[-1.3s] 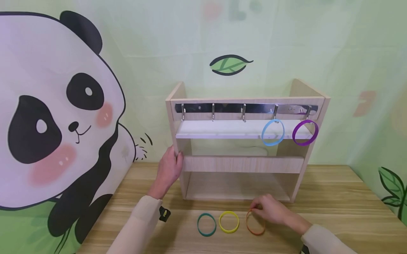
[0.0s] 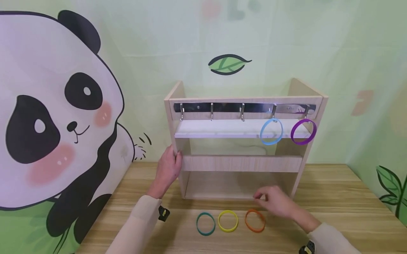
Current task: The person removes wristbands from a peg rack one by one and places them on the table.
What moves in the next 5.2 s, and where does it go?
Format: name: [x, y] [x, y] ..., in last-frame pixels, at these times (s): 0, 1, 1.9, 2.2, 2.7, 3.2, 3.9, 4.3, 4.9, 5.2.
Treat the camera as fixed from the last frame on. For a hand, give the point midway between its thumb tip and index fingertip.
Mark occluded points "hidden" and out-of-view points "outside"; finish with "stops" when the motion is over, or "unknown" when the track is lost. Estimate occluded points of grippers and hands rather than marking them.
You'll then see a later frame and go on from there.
light blue wristband: [272, 132] [272, 132] [272, 132] [272, 132] [271, 132] [269, 132] [273, 135] [273, 144] [277, 167] [282, 178]
right hand: [248, 194] [259, 168] [276, 131] [277, 125] [271, 123] [269, 122] [271, 121] [271, 130] [271, 152] [274, 163]

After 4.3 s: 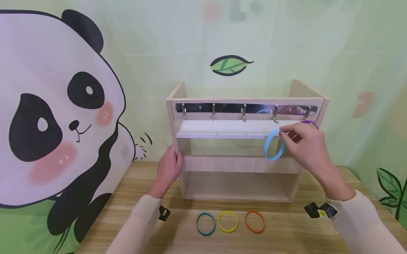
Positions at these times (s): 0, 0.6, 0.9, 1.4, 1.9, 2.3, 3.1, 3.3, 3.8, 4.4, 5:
light blue wristband: [274, 145] [278, 168] [282, 179] [287, 195] [289, 210] [290, 220] [290, 226] [289, 225] [285, 221] stops
right hand: [273, 131] [273, 153] [275, 164] [278, 179] [277, 193] [278, 201] [278, 208] [276, 206] [270, 203] [270, 200] [276, 190]

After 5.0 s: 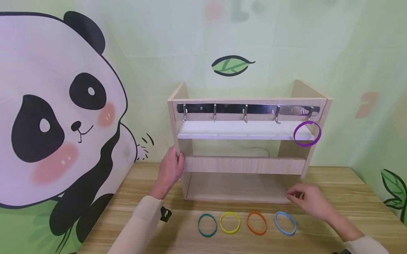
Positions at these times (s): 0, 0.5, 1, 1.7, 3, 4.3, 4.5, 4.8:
purple wristband: [307, 133] [307, 133] [307, 133] [307, 133] [307, 135] [311, 146] [311, 157] [308, 176]
right hand: [278, 191] [289, 182] [299, 170] [309, 145] [304, 128] [304, 132] [303, 143] [300, 162]

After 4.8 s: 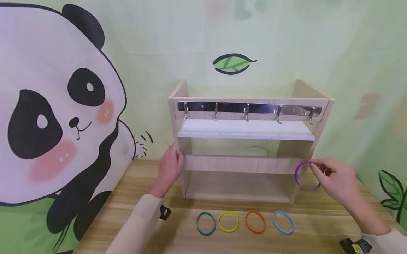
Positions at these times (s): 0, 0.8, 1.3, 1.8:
purple wristband: [308, 176] [312, 206] [313, 216] [313, 221]
right hand: [300, 162] [303, 192] [304, 200] [302, 204]

